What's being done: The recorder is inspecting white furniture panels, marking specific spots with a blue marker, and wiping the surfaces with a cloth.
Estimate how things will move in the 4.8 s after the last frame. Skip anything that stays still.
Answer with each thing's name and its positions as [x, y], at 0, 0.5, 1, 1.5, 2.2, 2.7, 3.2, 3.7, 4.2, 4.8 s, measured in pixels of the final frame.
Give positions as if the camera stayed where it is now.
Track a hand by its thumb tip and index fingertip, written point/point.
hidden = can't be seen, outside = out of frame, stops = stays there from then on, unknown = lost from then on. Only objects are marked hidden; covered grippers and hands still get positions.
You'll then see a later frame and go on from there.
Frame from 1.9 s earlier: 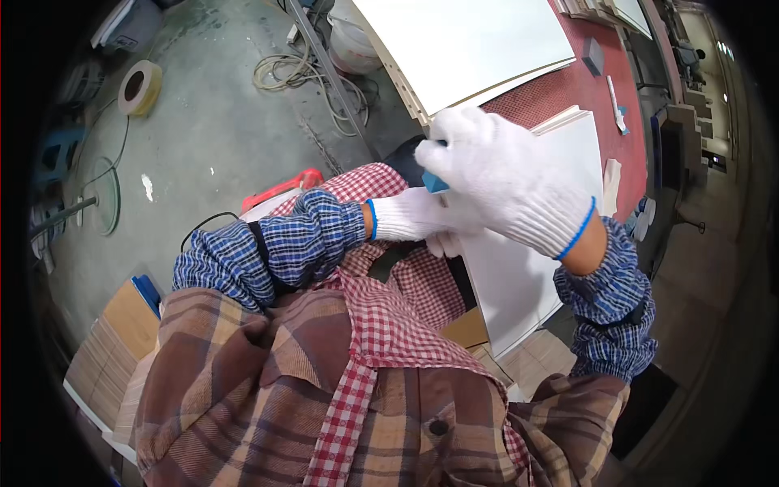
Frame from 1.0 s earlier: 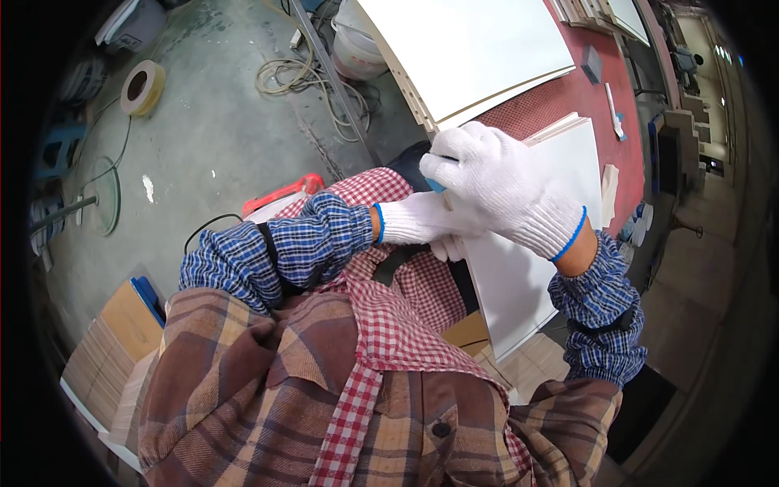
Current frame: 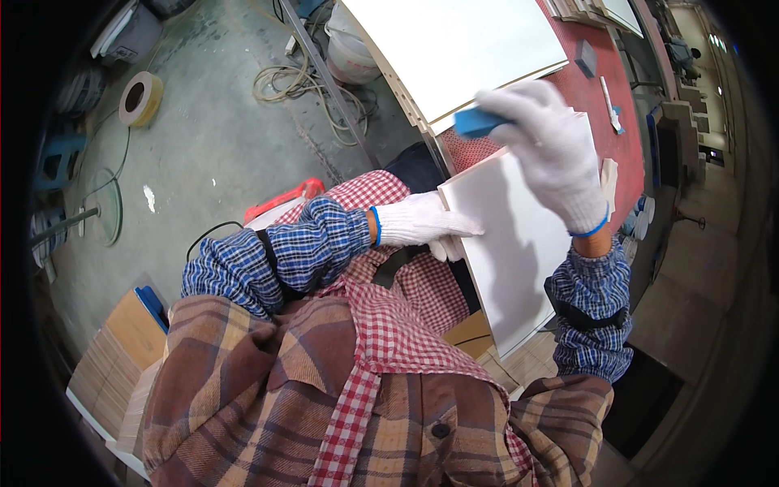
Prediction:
small blue block: [477, 122] [621, 147] [598, 149] stops
white furniture panel: [517, 237] [529, 223] [524, 220] [536, 225] [535, 220] [456, 28] [441, 8] [417, 5] [448, 9] [458, 12]
left hand: [484, 223]/[471, 240] [467, 244]/[462, 240] [456, 246]/[454, 242] [453, 227]/[447, 221] [424, 131]/[432, 142] outside outside outside [326, 12]/[318, 38] [338, 31]/[330, 55]
right hand: [498, 130]/[485, 101] [625, 158]/[626, 151] [594, 156]/[599, 153] [559, 304]/[579, 295] [494, 344]/[481, 329] [467, 166]/[448, 163] [432, 111]/[414, 137] [508, 234]/[492, 228] [585, 265]/[579, 260] [583, 187]/[599, 186]

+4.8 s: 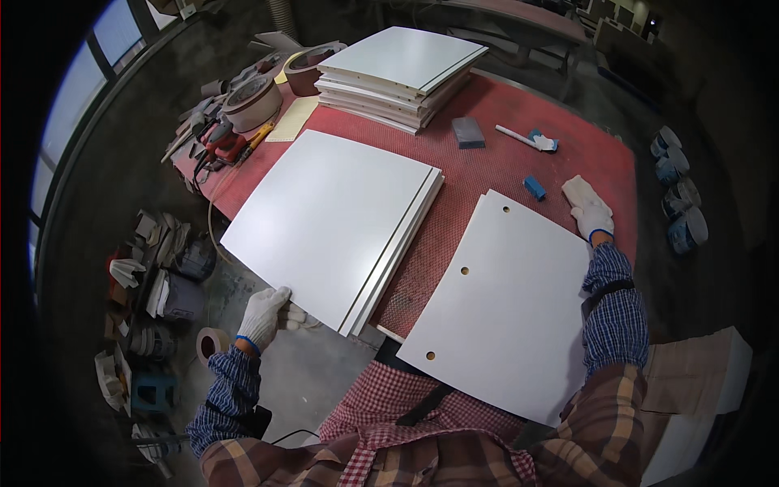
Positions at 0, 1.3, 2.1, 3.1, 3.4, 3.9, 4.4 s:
folded cream cloth: [581, 195] [507, 221] [512, 211] [430, 333] [548, 377] [557, 380] [602, 259]
left hand: [284, 286]/[294, 300] [433, 313]/[420, 282] [440, 316]/[427, 284] [305, 352]/[309, 306] [403, 325]/[403, 288] [448, 309]/[429, 277] [450, 323]/[434, 284]
right hand: [570, 215]/[584, 196] [476, 236]/[482, 199] [488, 218]/[485, 192] [388, 353]/[397, 313] [517, 386]/[532, 357] [521, 389]/[551, 361] [581, 247]/[602, 235]

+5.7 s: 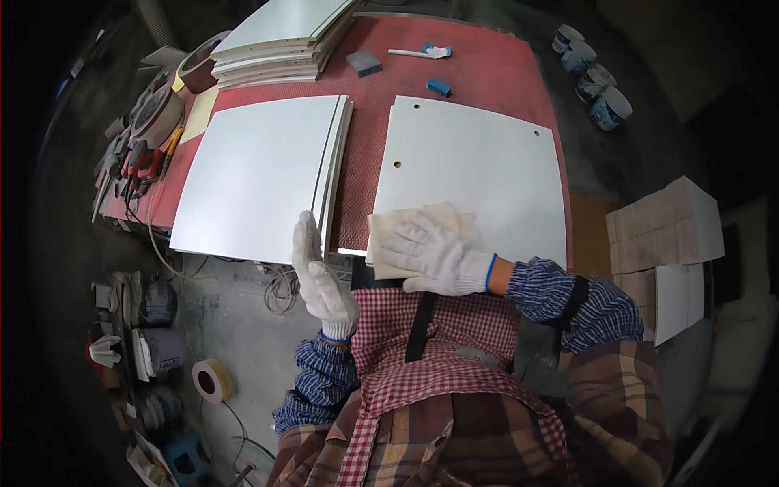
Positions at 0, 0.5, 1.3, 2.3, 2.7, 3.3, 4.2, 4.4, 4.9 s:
folded cream cloth: [416, 234] [456, 110] [421, 236] [558, 241] [570, 290] [616, 216] [569, 265] [567, 262] [558, 204]
white furniture panel: [472, 189] [472, 189] [472, 189] [471, 211] [475, 243] [491, 168] [475, 203] [473, 206] [457, 203]
left hand: [308, 267]/[296, 224] [382, 209]/[364, 193] [362, 239]/[360, 220] [374, 286]/[383, 265] [366, 303]/[371, 290] [366, 183]/[365, 171] [382, 190]/[377, 196] [385, 190]/[377, 196] [383, 199]/[364, 191]
right hand: [406, 288]/[384, 253] [424, 126]/[417, 103] [389, 273]/[380, 234] [530, 248]/[539, 219] [572, 299]/[563, 290] [626, 236]/[623, 225] [578, 224]/[572, 222] [574, 225]/[569, 223] [554, 232]/[564, 200]

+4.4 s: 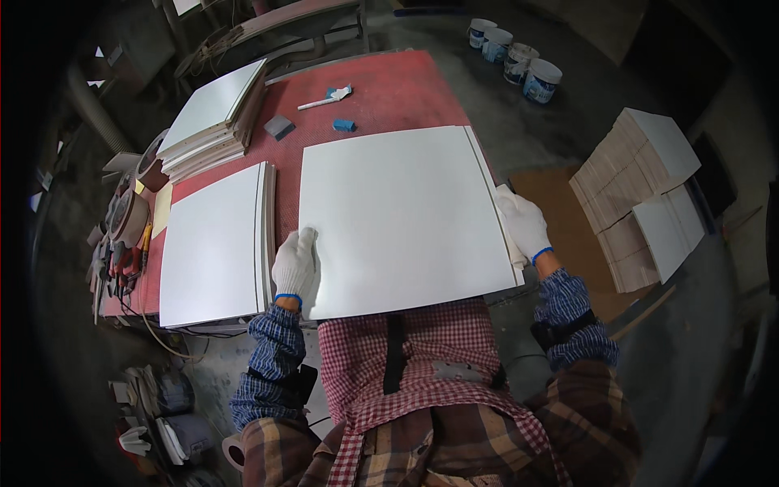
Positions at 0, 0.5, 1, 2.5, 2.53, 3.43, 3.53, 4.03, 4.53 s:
folded cream cloth: [512, 237] [460, 184] [452, 172] [363, 296] [378, 291] [431, 272] [486, 256] [469, 248] [399, 142]
white furniture panel: [402, 219] [385, 221] [393, 217] stops
left hand: [307, 230]/[310, 237] [311, 238]/[297, 237] [360, 276]/[329, 250] [228, 357]/[202, 337] [230, 356]/[203, 336] [295, 293]/[272, 271] [319, 273]/[296, 253] [341, 269]/[313, 247] [348, 276]/[317, 251]
right hand: [502, 199]/[502, 199] [467, 211]/[465, 178] [436, 203]/[428, 173] [381, 344]/[346, 316] [396, 342]/[362, 312] [400, 310]/[395, 269] [464, 283]/[459, 247] [444, 281]/[447, 239] [377, 157]/[376, 132]

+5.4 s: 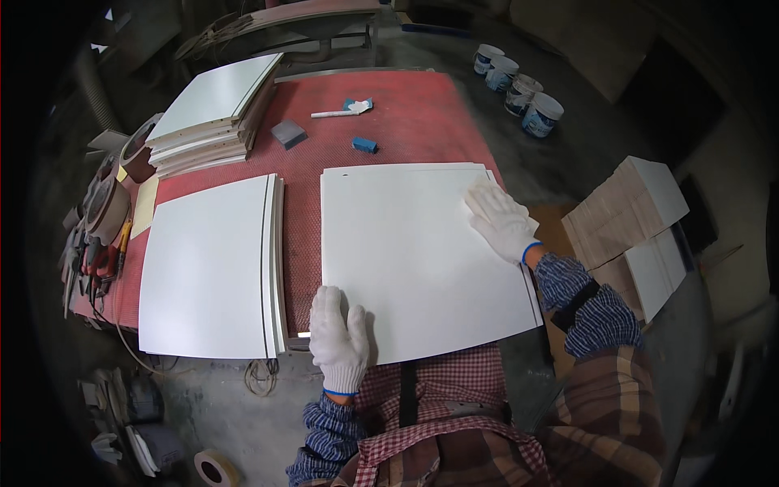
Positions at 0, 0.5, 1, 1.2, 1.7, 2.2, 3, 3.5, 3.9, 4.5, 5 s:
folded cream cloth: [493, 205] [355, 282] [519, 274] [520, 302] [486, 205] [534, 253] [527, 262] [528, 252] [391, 280] [504, 281] [466, 169]
white furniture panel: [424, 259] [424, 259] [417, 256] [410, 264] [400, 280] [383, 284] [205, 267] [209, 258] [208, 252] stops
left hand: [353, 309]/[335, 295] [283, 353]/[268, 323] [384, 338]/[404, 341] [382, 348]/[396, 345] [369, 375]/[378, 361] [361, 371]/[366, 366] [160, 341]/[161, 333] [152, 334]/[172, 348] [176, 330]/[188, 326] [343, 282]/[308, 263] [354, 291]/[321, 263]
right hand: [476, 221]/[472, 193] [343, 334]/[319, 297] [510, 299]/[514, 267] [511, 335]/[514, 303] [481, 224]/[475, 197] [532, 264]/[531, 253] [524, 272]/[530, 257] [516, 263]/[524, 234] [362, 309]/[356, 272] [481, 302]/[486, 268] [436, 173]/[441, 150]

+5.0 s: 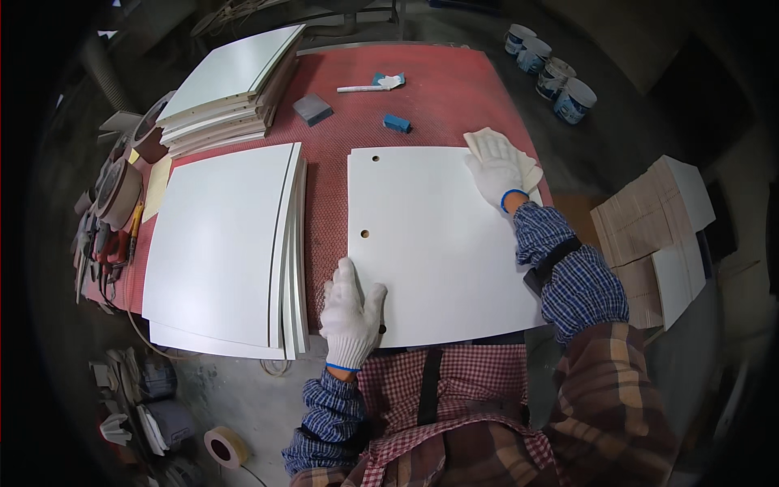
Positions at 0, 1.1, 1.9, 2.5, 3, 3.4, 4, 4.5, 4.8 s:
folded cream cloth: [500, 156] [519, 169] [401, 313] [365, 305] [492, 291] [519, 199] [366, 234] [539, 257] [560, 287]
white furniture panel: [438, 243] [438, 243] [438, 243] [438, 243] [438, 243] [438, 243] [438, 243] [447, 244] [458, 288]
left hand: [378, 288]/[342, 256] [374, 286]/[344, 259] [294, 379]/[270, 333] [294, 403]/[272, 351] [338, 337]/[308, 310] [369, 296]/[339, 275] [360, 298]/[308, 274] [351, 299]/[331, 274] [350, 342]/[335, 317]
right hand: [467, 158]/[473, 133] [506, 190]/[505, 162] [416, 366]/[381, 339] [352, 358]/[330, 320] [465, 335]/[459, 295] [505, 224]/[505, 190] [348, 282]/[332, 247] [514, 276]/[518, 241] [561, 301]/[560, 286]

